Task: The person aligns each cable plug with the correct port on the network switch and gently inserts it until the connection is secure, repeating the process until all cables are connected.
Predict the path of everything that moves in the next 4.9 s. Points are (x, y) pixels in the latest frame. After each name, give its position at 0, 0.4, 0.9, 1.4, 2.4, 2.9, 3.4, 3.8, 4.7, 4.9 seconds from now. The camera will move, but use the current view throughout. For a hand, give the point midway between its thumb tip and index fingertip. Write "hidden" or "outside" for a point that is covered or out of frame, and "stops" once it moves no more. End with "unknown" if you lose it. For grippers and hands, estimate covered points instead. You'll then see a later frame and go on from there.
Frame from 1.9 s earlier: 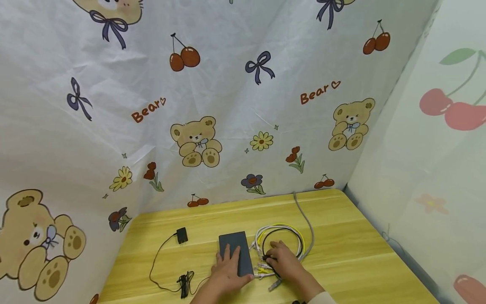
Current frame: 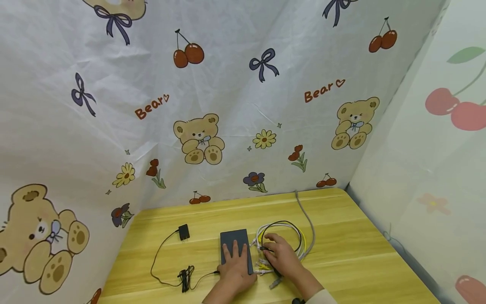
right hand: (266, 251) (265, 249) (268, 246) (269, 249) (270, 262) (269, 250) (268, 251) (267, 253) (266, 243) (267, 241)

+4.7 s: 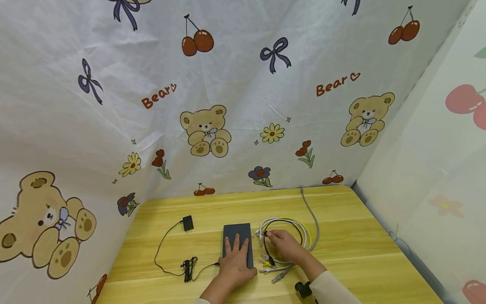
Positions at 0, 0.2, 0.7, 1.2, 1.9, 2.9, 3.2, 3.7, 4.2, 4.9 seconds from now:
black network cable: (287, 220) (287, 220) (289, 214) (290, 229) (292, 227) (286, 223) (284, 220) (279, 219) (277, 216) (276, 212)
right hand: (270, 239) (271, 237) (271, 237) (269, 241) (270, 236) (265, 232) (262, 224) (257, 228) (255, 221) (256, 228)

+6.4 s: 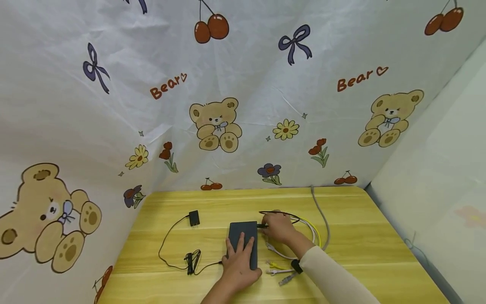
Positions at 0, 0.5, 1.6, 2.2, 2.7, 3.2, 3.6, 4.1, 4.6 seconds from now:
right hand: (263, 230) (264, 228) (263, 227) (268, 226) (275, 238) (276, 246) (274, 250) (274, 245) (273, 244)

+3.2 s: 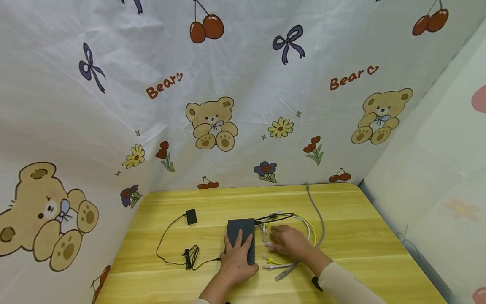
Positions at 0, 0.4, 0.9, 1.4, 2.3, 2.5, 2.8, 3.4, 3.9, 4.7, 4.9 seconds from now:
right hand: (273, 243) (271, 246) (270, 242) (270, 240) (265, 234) (264, 234) (264, 233) (264, 233) (261, 234) stops

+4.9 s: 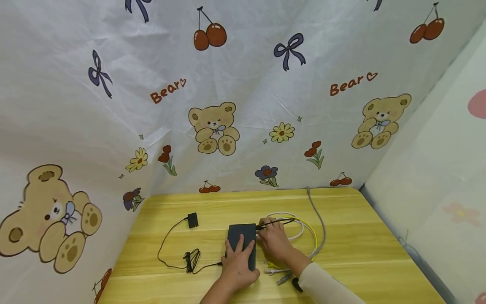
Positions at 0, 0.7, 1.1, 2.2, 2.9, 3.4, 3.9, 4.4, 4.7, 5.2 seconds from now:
right hand: (260, 237) (261, 238) (267, 242) (272, 241) (269, 247) (269, 258) (277, 261) (273, 266) (273, 267) (274, 262)

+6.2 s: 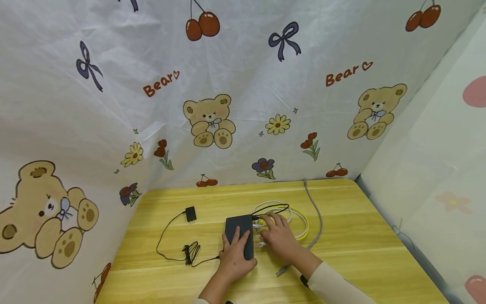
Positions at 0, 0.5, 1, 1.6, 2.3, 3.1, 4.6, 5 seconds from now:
right hand: (265, 239) (262, 236) (261, 235) (260, 237) (258, 238) (258, 235) (266, 257) (266, 256)

